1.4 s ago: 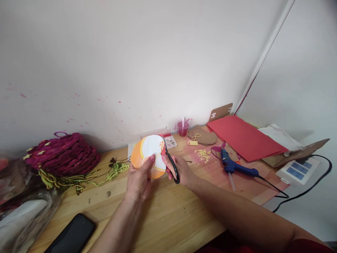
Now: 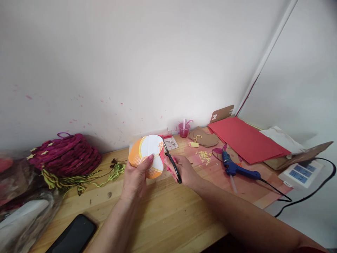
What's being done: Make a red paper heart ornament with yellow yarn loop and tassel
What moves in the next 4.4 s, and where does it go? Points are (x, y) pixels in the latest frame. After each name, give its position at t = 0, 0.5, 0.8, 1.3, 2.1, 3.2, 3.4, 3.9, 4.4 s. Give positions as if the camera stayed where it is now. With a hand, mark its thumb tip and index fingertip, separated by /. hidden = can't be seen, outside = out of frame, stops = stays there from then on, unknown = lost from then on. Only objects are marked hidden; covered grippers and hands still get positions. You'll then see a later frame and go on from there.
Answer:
red paper heart ornament with patterned back and tassel: (147, 155) (143, 154) (144, 156) (143, 157) (142, 158) (137, 162) (136, 162) (139, 166) (139, 166)
left hand: (155, 155)/(145, 146) (150, 155)/(140, 145) (149, 157)/(142, 145) (147, 159)/(140, 148) (146, 159)/(139, 149) (139, 165)/(138, 152) (137, 165)/(136, 153) (139, 169)/(139, 154) (139, 169)/(139, 154)
right hand: (162, 159)/(170, 169) (160, 160)/(171, 169) (161, 158)/(171, 170) (161, 159)/(173, 170) (161, 161)/(174, 170) (160, 168)/(174, 174) (160, 170)/(174, 175) stops

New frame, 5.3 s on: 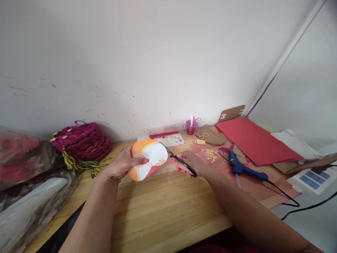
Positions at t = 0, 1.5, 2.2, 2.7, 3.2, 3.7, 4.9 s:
red paper heart ornament with patterned back and tassel: (148, 158) (147, 148) (159, 161) stops
black-handled scissors: (180, 160) (185, 171) (194, 188) (193, 189) (193, 188) (193, 187) (191, 185)
left hand: (149, 161)/(149, 149) (147, 150)/(143, 135) (160, 162)/(160, 145) stops
right hand: (169, 162)/(179, 170) (175, 180)/(187, 182) (185, 203)/(202, 191) (182, 203)/(203, 191) (182, 201)/(202, 191) (182, 200)/(201, 192) (180, 196)/(198, 191)

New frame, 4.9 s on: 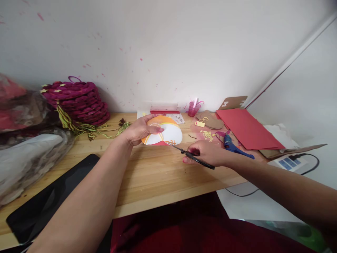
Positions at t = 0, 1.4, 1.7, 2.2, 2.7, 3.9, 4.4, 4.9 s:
red paper heart ornament with patterned back and tassel: (163, 131) (163, 130) (164, 130) (164, 130) (164, 130) (172, 123) (174, 121) (183, 116)
black-handled scissors: (191, 155) (189, 153) (188, 153) (188, 154) (188, 154) (193, 122) (195, 122) (211, 116)
left hand: (166, 131)/(163, 118) (167, 129)/(163, 118) (167, 130)/(163, 118) (167, 130)/(164, 118) (167, 130)/(163, 118) (169, 121)/(162, 111) (165, 113)/(159, 107) (152, 103)/(155, 120)
right hand: (180, 162)/(195, 161) (181, 161)/(196, 159) (180, 161)/(195, 158) (178, 160)/(193, 161) (178, 162)/(193, 161) (180, 125)/(182, 127) (182, 126)/(183, 126) (194, 120)/(199, 120)

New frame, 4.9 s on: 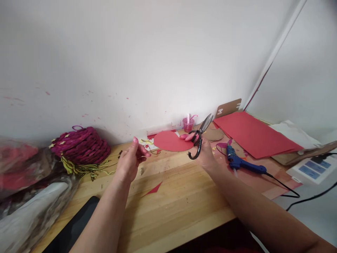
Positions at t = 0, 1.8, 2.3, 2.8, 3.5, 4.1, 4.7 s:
red paper heart ornament with patterned back and tassel: (172, 141) (175, 147) (164, 196) (165, 189) (167, 190) (172, 185) (172, 185)
black-handled scissors: (199, 136) (200, 133) (174, 163) (175, 159) (177, 157) (178, 156) (181, 155)
left hand: (138, 138)/(146, 150) (173, 158)/(166, 157) (151, 154)/(153, 166) (162, 175)/(162, 161) (160, 163)/(158, 157) (155, 158)/(153, 152) (171, 177)/(173, 170)
right hand: (182, 144)/(188, 142) (190, 137)/(182, 137) (168, 182)/(176, 176) (169, 175)/(175, 170) (173, 175)/(178, 170) (180, 160)/(185, 163) (182, 158)/(186, 159)

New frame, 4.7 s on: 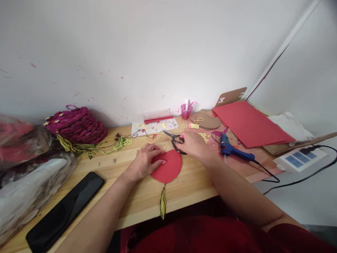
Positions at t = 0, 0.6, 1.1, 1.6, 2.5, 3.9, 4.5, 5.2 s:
black-handled scissors: (175, 141) (180, 134) (180, 135) stops
left hand: (164, 160)/(166, 154) (151, 145)/(152, 146) (128, 153)/(128, 140) (82, 206)/(64, 182) (82, 205)/(55, 184) (76, 214)/(53, 196) (76, 214)/(29, 199) (57, 219)/(18, 214)
right hand: (176, 143)/(180, 144) (181, 136)/(186, 138) (181, 136)/(185, 135) (177, 137)/(181, 135) (175, 138)/(179, 136) stops

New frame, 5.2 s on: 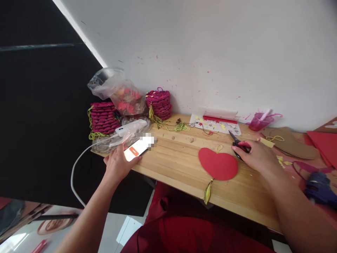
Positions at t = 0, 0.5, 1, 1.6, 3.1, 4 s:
left hand: (138, 155)/(125, 141) (137, 155)/(126, 141) (136, 153)/(126, 145) (137, 154)/(128, 143) (147, 147)/(147, 138) (191, 141)/(195, 139)

